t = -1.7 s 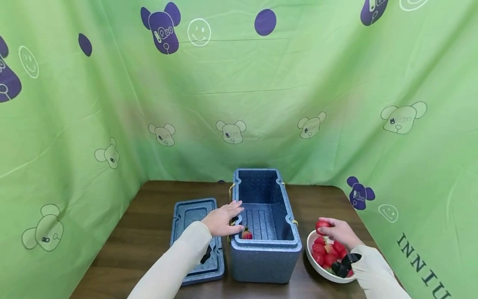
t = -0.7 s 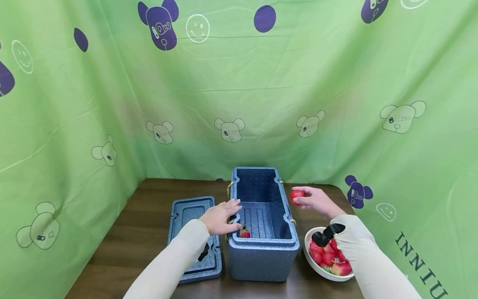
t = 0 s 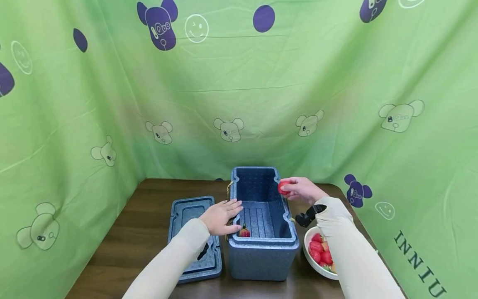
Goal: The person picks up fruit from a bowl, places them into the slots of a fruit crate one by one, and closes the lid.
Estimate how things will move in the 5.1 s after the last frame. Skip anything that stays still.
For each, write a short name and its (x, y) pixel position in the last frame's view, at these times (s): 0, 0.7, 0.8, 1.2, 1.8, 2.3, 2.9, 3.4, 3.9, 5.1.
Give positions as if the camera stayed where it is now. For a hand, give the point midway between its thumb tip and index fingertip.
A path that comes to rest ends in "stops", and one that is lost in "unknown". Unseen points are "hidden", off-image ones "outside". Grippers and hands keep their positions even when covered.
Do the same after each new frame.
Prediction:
red strawberry: (284, 188) (261, 190) (258, 189) (258, 194) (253, 203) (253, 204) (243, 220) stops
right hand: (293, 186) (270, 188) (268, 187) (266, 192) (262, 202) (262, 203) (263, 195) (280, 194) (334, 202) (331, 252)

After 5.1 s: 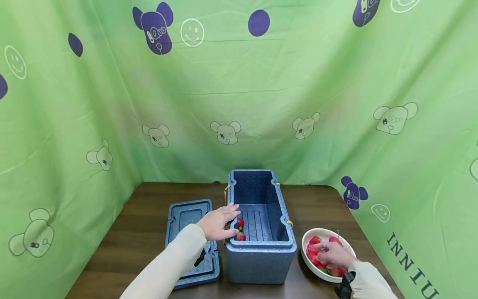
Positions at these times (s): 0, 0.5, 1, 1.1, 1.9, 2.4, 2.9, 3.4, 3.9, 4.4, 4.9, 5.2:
red cherry with stem: (342, 257) (342, 257) (314, 252) (312, 249) (312, 231) (305, 212) (296, 201) (282, 194) (264, 194) (252, 195) (249, 204) (248, 208)
right hand: (329, 254) (324, 258) (318, 253) (318, 252) (322, 229) (314, 208) (305, 196) (293, 189) (275, 189) (263, 192) (259, 202) (258, 206)

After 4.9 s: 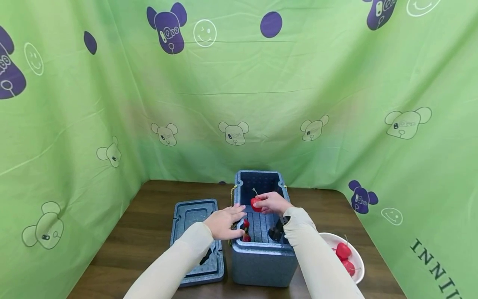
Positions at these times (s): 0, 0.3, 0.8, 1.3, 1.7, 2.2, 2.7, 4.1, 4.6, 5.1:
red cherry with stem: (257, 204) (255, 208) (255, 210) (255, 209) (253, 210) (260, 228) stops
right hand: (266, 203) (265, 207) (264, 209) (264, 208) (264, 207) (266, 203) (271, 197) (345, 233) (336, 247) (334, 251)

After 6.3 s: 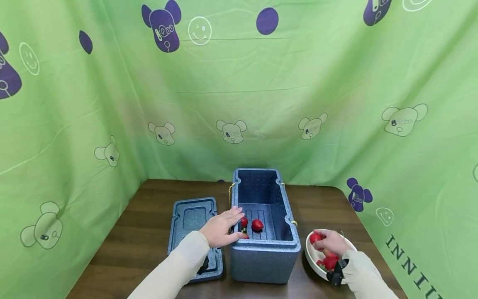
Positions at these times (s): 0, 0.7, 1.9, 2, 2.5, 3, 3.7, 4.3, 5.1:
red strawberry: (316, 238) (310, 217) (274, 191) (270, 190) (256, 195) (257, 203) (253, 210) (252, 211) (257, 238)
right hand: (326, 239) (321, 216) (285, 191) (281, 189) (268, 195) (267, 204) (263, 211) (262, 211) (282, 206)

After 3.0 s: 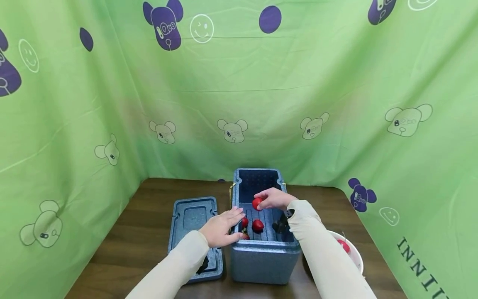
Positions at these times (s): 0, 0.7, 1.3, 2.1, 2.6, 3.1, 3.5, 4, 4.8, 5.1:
red strawberry: (258, 203) (253, 211) (253, 211) (257, 238) stops
red strawberry: (331, 265) (331, 265) (331, 265) (331, 265) (331, 265) (331, 265) (331, 265) (325, 259) (316, 251) (315, 251)
right hand: (268, 204) (263, 211) (263, 211) (283, 207) (321, 220) (338, 247) (343, 259) (339, 263) (328, 253) (324, 253)

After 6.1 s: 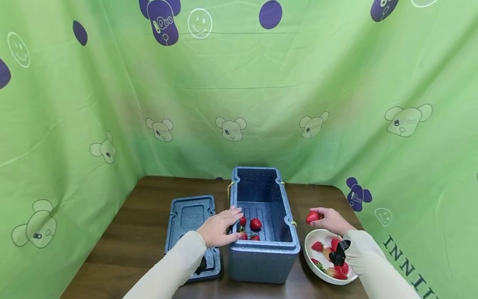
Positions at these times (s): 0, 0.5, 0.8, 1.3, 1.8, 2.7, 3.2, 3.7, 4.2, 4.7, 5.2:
red strawberry: (313, 217) (302, 200) (297, 193) (281, 187) (263, 186) (252, 198) (252, 206) (252, 208) (258, 220) stops
right hand: (324, 219) (312, 202) (307, 194) (292, 187) (273, 186) (262, 200) (262, 207) (262, 209) (263, 206) (288, 201) (339, 212)

